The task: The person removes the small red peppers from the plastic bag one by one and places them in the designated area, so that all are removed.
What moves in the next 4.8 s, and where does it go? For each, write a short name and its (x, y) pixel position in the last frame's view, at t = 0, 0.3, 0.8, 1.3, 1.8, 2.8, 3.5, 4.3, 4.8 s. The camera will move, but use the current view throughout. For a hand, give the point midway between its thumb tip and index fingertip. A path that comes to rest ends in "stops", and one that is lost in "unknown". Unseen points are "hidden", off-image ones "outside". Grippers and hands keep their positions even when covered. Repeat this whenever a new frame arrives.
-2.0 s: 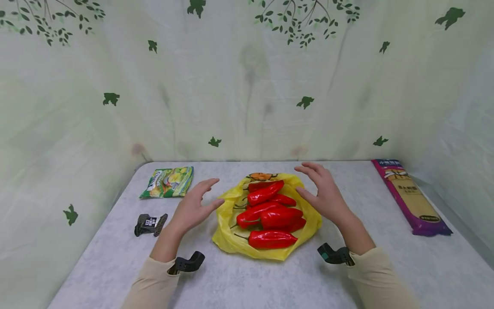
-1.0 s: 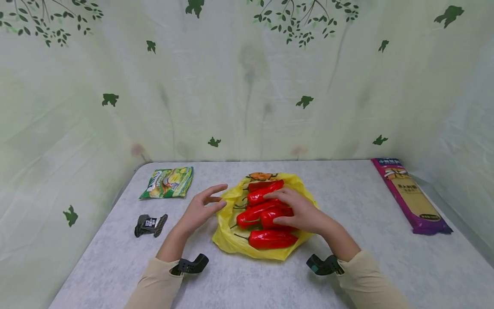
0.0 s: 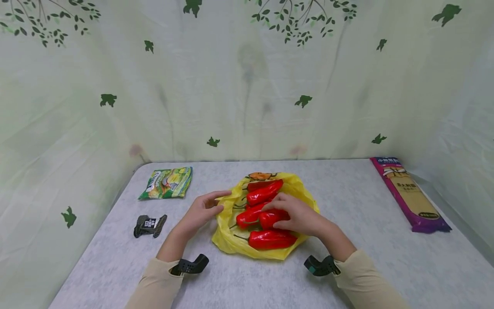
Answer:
small red pepper: (276, 218) (276, 217) (277, 205) (286, 188) (308, 175) (323, 182) (324, 189) stops
right hand: (261, 219) (261, 218) (262, 204) (275, 190) (298, 175) (314, 178) (316, 185) (316, 185) (315, 176)

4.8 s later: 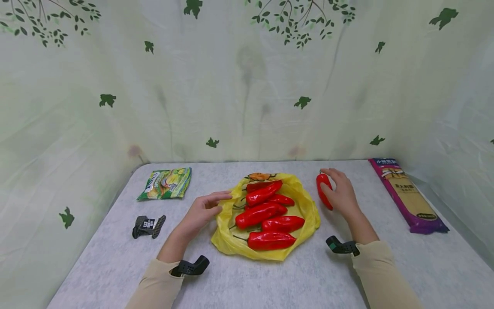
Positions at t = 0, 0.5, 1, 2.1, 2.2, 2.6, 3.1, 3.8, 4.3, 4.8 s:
small red pepper: (259, 214) (259, 214) (259, 214) (259, 214) (259, 214) (259, 214) (258, 215) (257, 218) (262, 218) (268, 210)
right hand: (314, 177) (306, 174) (292, 177) (262, 203) (260, 206) (257, 211) (257, 213) (257, 217) (260, 217) (267, 208)

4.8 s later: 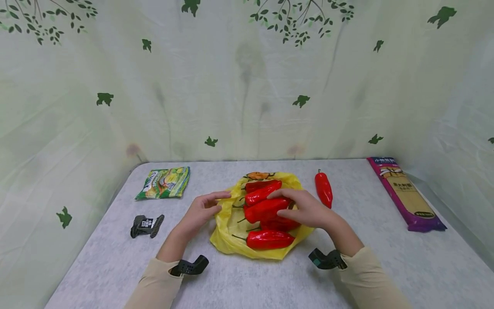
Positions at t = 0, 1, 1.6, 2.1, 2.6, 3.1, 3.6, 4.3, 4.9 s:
small red pepper: (267, 209) (282, 188) (297, 175) (308, 169) (317, 171) (328, 172) (338, 177) (339, 185) (337, 189)
right hand: (266, 207) (283, 186) (299, 177) (311, 172) (320, 173) (329, 175) (338, 177) (337, 184) (333, 189)

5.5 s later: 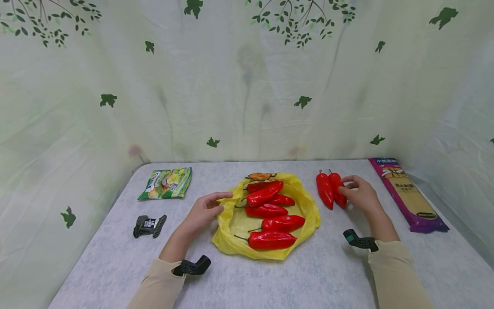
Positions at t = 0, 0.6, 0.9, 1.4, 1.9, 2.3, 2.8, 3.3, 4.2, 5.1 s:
small red pepper: (272, 240) (272, 240) (272, 240) (272, 240) (272, 240) (272, 240) (272, 240) (268, 242) (269, 243) (276, 219)
right hand: (333, 185) (321, 173) (313, 173) (294, 185) (276, 207) (269, 222) (261, 236) (257, 239) (257, 241) (266, 217)

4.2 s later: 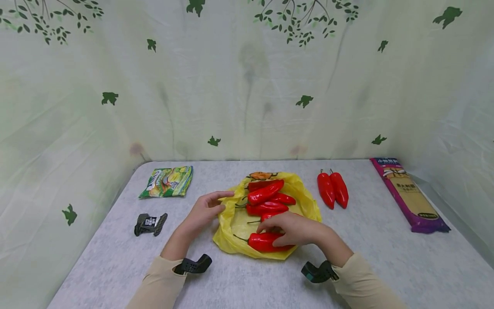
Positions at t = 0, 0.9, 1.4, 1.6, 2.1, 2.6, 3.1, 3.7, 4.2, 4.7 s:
small red pepper: (269, 242) (277, 218) (287, 205) (292, 200) (305, 188) (315, 183) (326, 179) (339, 177) (347, 179) (353, 181)
right hand: (257, 240) (267, 217) (278, 202) (283, 197) (296, 183) (308, 178) (321, 173) (334, 173) (343, 172) (350, 174)

